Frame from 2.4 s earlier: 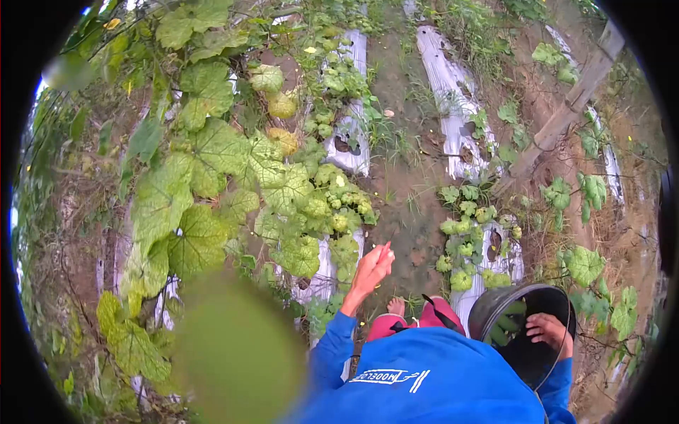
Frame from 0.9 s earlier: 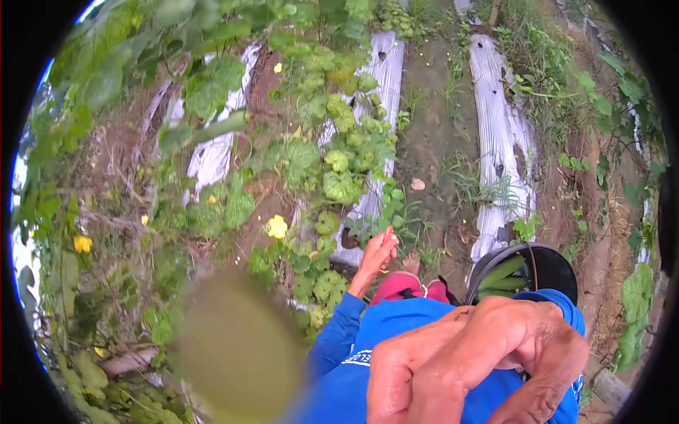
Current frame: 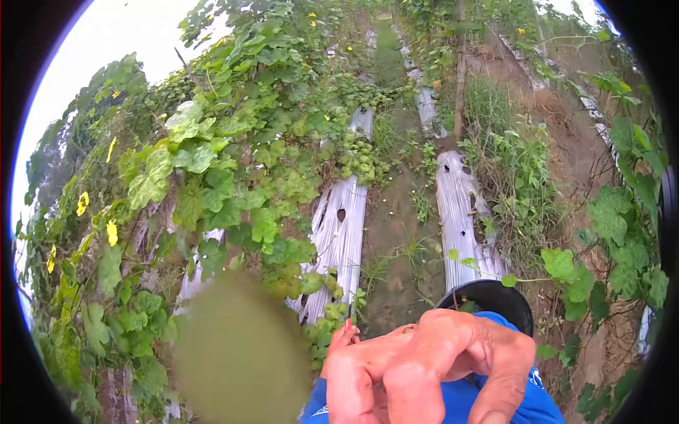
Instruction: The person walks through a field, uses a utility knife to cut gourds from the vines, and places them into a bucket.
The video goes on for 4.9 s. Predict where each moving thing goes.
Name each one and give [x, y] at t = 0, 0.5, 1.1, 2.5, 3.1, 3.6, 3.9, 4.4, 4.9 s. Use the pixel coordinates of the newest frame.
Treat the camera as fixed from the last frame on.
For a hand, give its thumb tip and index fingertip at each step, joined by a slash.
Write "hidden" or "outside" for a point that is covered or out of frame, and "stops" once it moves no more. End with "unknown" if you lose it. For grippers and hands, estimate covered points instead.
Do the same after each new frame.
red utility knife: [349, 322] [352, 235] [357, 153] hidden [371, 73] [366, 67] [366, 53] stops
black bucket: [486, 310] [396, 129] [448, 152] [415, 68] [411, 56] [403, 53] [396, 45] [394, 45] [389, 39]
left hand: [352, 325]/[356, 330] [356, 236]/[359, 241] [360, 155]/[361, 160] [370, 82]/[372, 84] [374, 73]/[375, 75] [368, 67]/[368, 68] [367, 53]/[368, 55] stops
right hand: [528, 412]/outside [381, 102]/[376, 111] [441, 124]/[444, 130] [405, 64]/[408, 69] [397, 55]/[399, 60] [394, 51]/[397, 54] [387, 46]/[389, 49] [385, 44]/[386, 47] [381, 40]/[381, 42]

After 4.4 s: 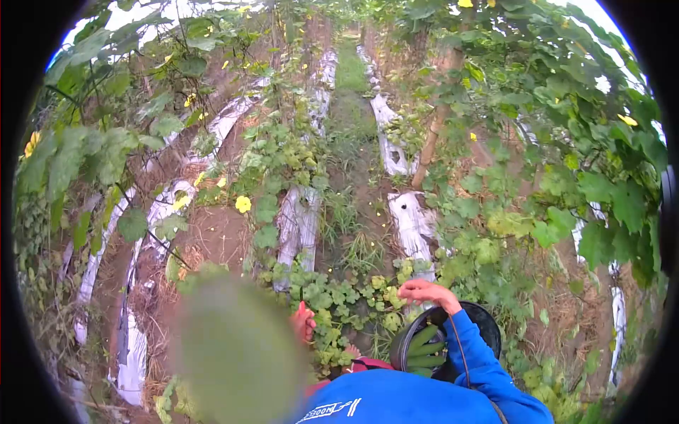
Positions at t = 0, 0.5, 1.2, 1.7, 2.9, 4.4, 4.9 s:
red utility knife: [301, 307] [297, 234] [313, 112] [297, 62] [290, 37] hidden hidden
black bucket: [446, 343] [422, 242] [401, 146] [403, 125] [336, 61] [378, 79] [372, 76]
green gourd: hidden [292, 30] [292, 30] [292, 30] [292, 30] [378, 68] [374, 64]
left hand: [309, 310]/[312, 315] [302, 235]/[305, 241] [316, 112]/[317, 117] [300, 63]/[301, 65] [292, 36]/[293, 37] [302, 63]/[301, 65] [317, 72]/[318, 75]
right hand: [403, 296]/[399, 295] [378, 211]/[376, 220] [379, 125]/[379, 133] [371, 109]/[370, 115] [303, 29]/[304, 33] [376, 68]/[377, 73] [375, 63]/[374, 68]

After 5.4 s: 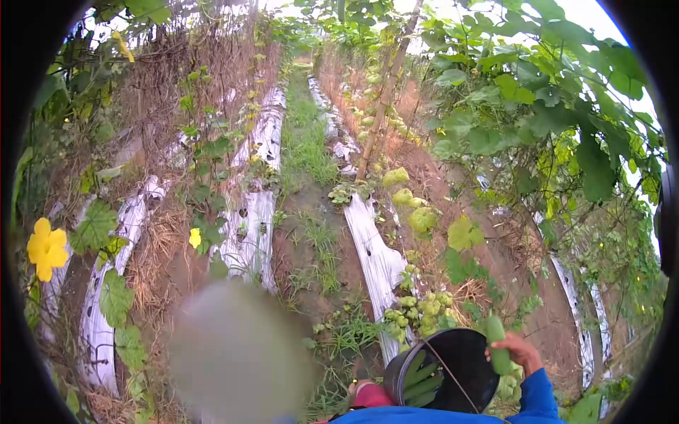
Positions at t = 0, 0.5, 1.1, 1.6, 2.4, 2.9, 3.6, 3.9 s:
red utility knife: hidden hidden [315, 144] [332, 43] [376, 10] [379, 7] [384, 3] hidden
black bucket: [443, 374] [422, 300] [399, 218] [350, 111] [367, 106] hidden hidden hidden
green gourd: [498, 344] [403, 316] hidden hidden hidden hidden hidden hidden
left hand: [297, 346]/[303, 352] [316, 242]/[320, 249] [318, 143]/[316, 149] [336, 43]/[337, 49] [377, 14]/[378, 14] outside [383, 8]/[387, 1] [369, 8]/outside
right hand: [493, 346]/[488, 342] [417, 325]/[407, 323] [420, 179]/[422, 185] [354, 36]/[366, 36] [394, 11]/[398, 11] [379, 19]/[382, 18] outside [365, 3]/outside

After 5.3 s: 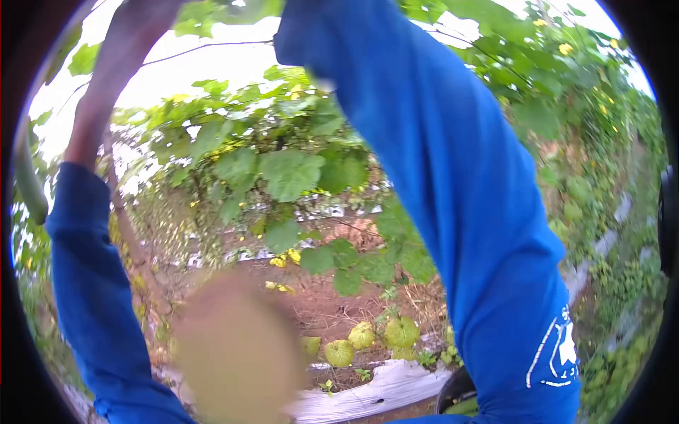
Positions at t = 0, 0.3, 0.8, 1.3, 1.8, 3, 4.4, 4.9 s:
red utility knife: hidden hidden hidden hidden hidden outside [125, 423] [130, 422]
black bucket: [458, 394] [482, 397] [519, 397] [549, 395] hidden hidden hidden hidden
left hand: outside outside outside [196, 9]/outside [157, 55]/[147, 56] outside [125, 417]/outside [127, 419]/[132, 421]
right hand: [187, 2]/outside [189, 19]/outside [225, 56]/[247, 33] [321, 338]/[314, 325] [356, 370]/[351, 367] outside [168, 412]/[174, 417] [139, 403]/[145, 407]

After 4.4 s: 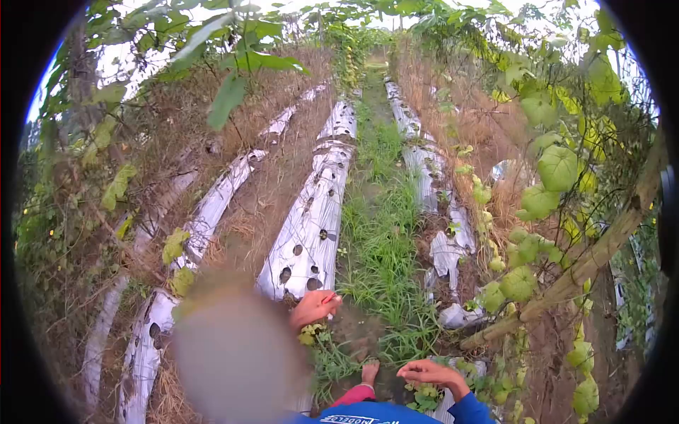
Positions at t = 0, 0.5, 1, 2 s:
red utility knife: [328, 299] [350, 258] hidden hidden
black bucket: hidden hidden [477, 267] [416, 137]
left hand: [340, 299]/[334, 309] [353, 254]/[356, 259] [343, 212]/[344, 219] [335, 155]/[337, 160]
right hand: [403, 376]/[397, 379] [396, 285]/[395, 290] [381, 234]/[381, 242] [363, 145]/[364, 151]

